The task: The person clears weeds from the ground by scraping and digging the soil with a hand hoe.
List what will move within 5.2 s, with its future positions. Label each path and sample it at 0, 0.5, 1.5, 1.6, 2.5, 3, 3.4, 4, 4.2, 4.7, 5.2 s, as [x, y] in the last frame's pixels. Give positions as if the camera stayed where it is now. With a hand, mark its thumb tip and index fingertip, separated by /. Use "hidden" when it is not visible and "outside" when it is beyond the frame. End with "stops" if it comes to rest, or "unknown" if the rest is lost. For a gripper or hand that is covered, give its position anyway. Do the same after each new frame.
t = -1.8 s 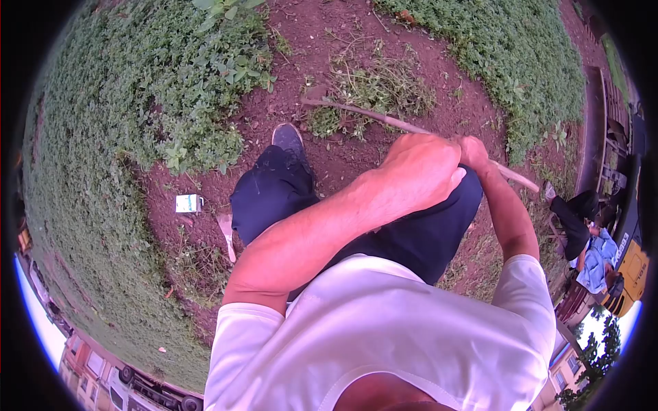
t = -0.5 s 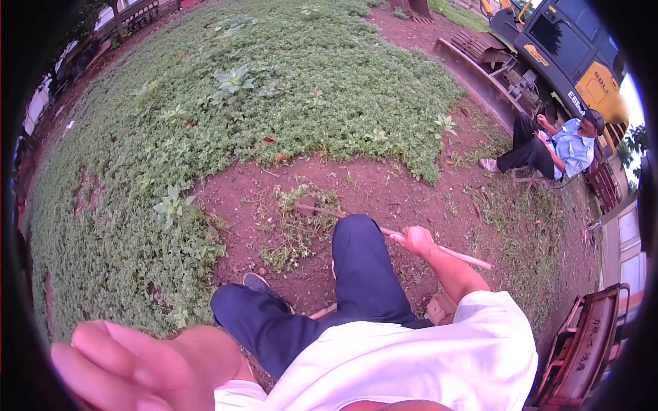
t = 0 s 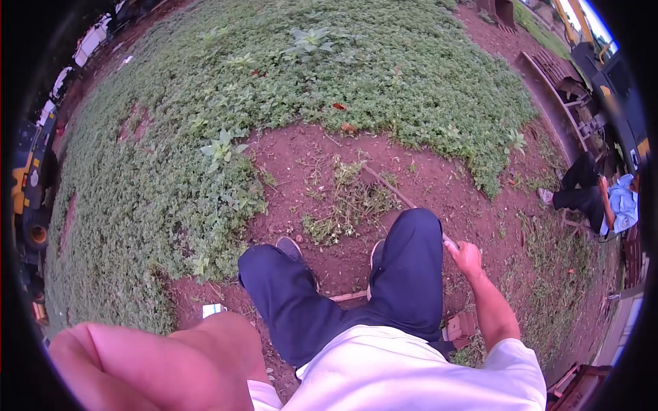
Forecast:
wooden-handled hand hoe: [413, 207] [394, 208] [416, 207] [402, 198] [452, 257] [462, 279] [452, 238] [442, 236] [408, 190] [402, 212] [386, 207]
pile of uprooted weeds: [350, 202] [350, 202] [375, 189] [376, 189] [419, 213] [443, 234] [441, 222] stops
right hand: [442, 243]/[453, 248] [418, 215]/[427, 215] [439, 219]/[452, 227] [416, 206]/[428, 216] [464, 273]/[467, 288] [468, 296]/[467, 311] [454, 253]/[452, 269] [452, 259]/[455, 275] [417, 204]/[425, 218] [424, 240]/[425, 251] [412, 229]/[415, 230]

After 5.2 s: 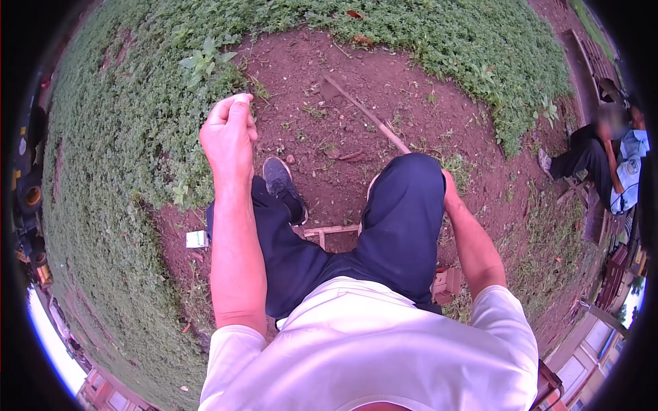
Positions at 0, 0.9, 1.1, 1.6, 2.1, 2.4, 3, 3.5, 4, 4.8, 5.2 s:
wooden-handled hand hoe: [397, 142] [457, 199] [402, 142] [424, 151] [409, 142] [409, 146] [431, 154] [418, 151] [455, 215] [376, 147] [415, 150]
left hand: [242, 98]/[250, 96] [246, 97]/[253, 94] [246, 102]/[253, 101] [253, 93]/[259, 93] [264, 99]/[270, 101] [254, 97]/[260, 98] [263, 100]/[268, 102] [274, 95]/[279, 97] [268, 93]/[275, 94] [214, 108]/[222, 106] [228, 99]/[237, 98]
right hand: [423, 176]/[426, 176] [466, 220]/[468, 228] [429, 175]/[434, 179] [454, 191]/[461, 200] [432, 174]/[433, 185] [443, 199]/[446, 214] [440, 184]/[437, 203] [445, 223]/[443, 236] [464, 237]/[464, 248] [400, 158]/[406, 158] [462, 194]/[472, 201]

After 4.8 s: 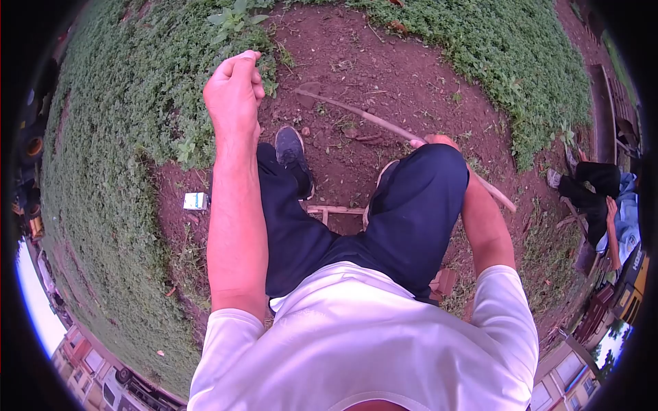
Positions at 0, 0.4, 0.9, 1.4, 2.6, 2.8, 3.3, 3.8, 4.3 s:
wooden-handled hand hoe: [401, 133] [436, 144] [418, 143] [476, 161] [285, 67] [285, 79] [302, 97] [327, 134] [270, 75]
large broad-leaved weed: [235, 21] [235, 21] [235, 21] [235, 21] [235, 21] [235, 21] [247, 33] [269, 84] [284, 112]
left hand: [250, 55]/[257, 56] [270, 47]/[277, 49] [275, 49]/[282, 50] [314, 71]/[314, 75] [271, 34]/[277, 41] [272, 48]/[278, 59] [291, 66]/[292, 80] [313, 104]/[320, 118] [258, 44]/[266, 52]
right hand: [423, 148]/[428, 149] [476, 196]/[484, 205] [456, 198]/[461, 202] [479, 195]/[477, 210] [301, 83]/[293, 101] [302, 100]/[297, 118] [331, 133]/[325, 153] [368, 192]/[361, 213] [295, 115]/[292, 136]

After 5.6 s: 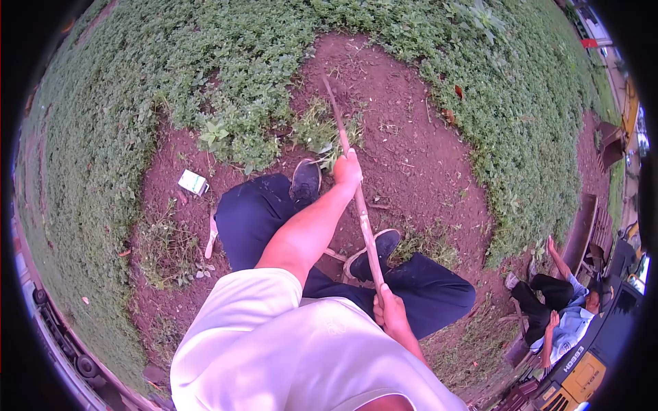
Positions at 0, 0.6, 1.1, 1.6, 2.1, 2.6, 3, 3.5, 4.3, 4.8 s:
wooden-handled hand hoe: [359, 195] [367, 203] [338, 121] [329, 173] [362, 240] [336, 156] [323, 183] [355, 239] [299, 164] [350, 220]
left hand: [352, 150]/[356, 165] [365, 170]/[364, 182] [334, 75]/[337, 90] [318, 127]/[322, 143] [354, 199]/[358, 213] [331, 108]/[335, 123] [311, 141]/[310, 155] [343, 194]/[349, 206] [285, 121]/[290, 137] [334, 181]/[342, 197]
right hand: [386, 286]/[377, 303] [382, 283]/[372, 296] [349, 174]/[337, 186] [352, 228]/[346, 244] [392, 313]/[388, 331] [354, 222]/[345, 240] [353, 238]/[348, 258] [385, 305]/[383, 321] [332, 218]/[329, 238] [388, 285]/[387, 304]

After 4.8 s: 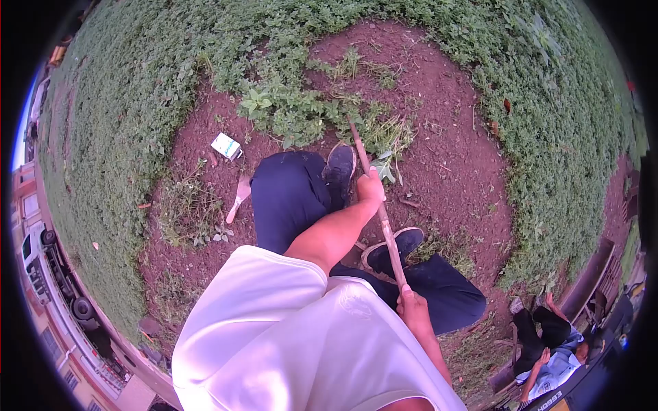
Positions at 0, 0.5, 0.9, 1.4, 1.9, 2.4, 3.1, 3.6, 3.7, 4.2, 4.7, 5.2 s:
wooden-handled hand hoe: [382, 213] [371, 186] [337, 164] [385, 225] [334, 136] [352, 185] [354, 183] [341, 197] [351, 205] [387, 222] [311, 171] [325, 189]
left hand: [372, 170]/[377, 188] [363, 135]/[369, 153] [328, 117]/[333, 135] [374, 184]/[380, 200] [309, 93]/[320, 108] [335, 142]/[343, 158] [336, 129]/[344, 145] [324, 153]/[329, 166] [333, 159]/[339, 174] [379, 180]/[385, 194] [297, 125]/[300, 135] [308, 147]/[308, 156]
right hand: [407, 286]/[401, 304] [394, 265]/[387, 281] [363, 222]/[358, 243] [417, 298]/[414, 315] [381, 198]/[379, 220] [387, 249]/[384, 269] [387, 263]/[381, 280] [378, 262]/[375, 281] [391, 271]/[387, 289] [429, 311]/[426, 329] [340, 229]/[339, 248] [366, 248]/[366, 267]

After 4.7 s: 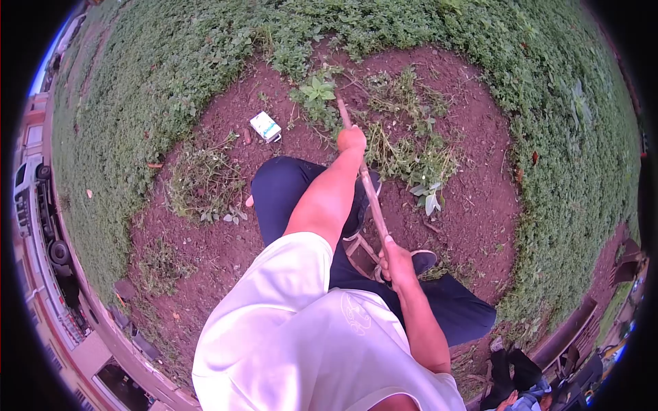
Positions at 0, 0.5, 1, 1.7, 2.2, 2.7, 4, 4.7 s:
wooden-handled hand hoe: [365, 175] [374, 196] [402, 222] [391, 199] [356, 167] [412, 227] [451, 250] [436, 248]
small leafy light-green weed clump: [317, 91] [317, 91] [317, 91] [317, 91] [313, 112] [341, 142] [391, 155] [362, 127]
left hand: [355, 126]/[353, 137] [361, 151]/[356, 159] [388, 183]/[382, 191] [380, 151]/[379, 162] [337, 129]/[341, 139] [394, 190]/[397, 200] [442, 213]/[441, 224] [449, 190]/[444, 199]
right hand: [390, 238]/[383, 256] [406, 262]/[401, 279] [440, 288]/[435, 307] [419, 270]/[411, 287] [393, 221]/[394, 242] [456, 287]/[455, 306] [480, 317]/[476, 334] [420, 311]/[416, 302]

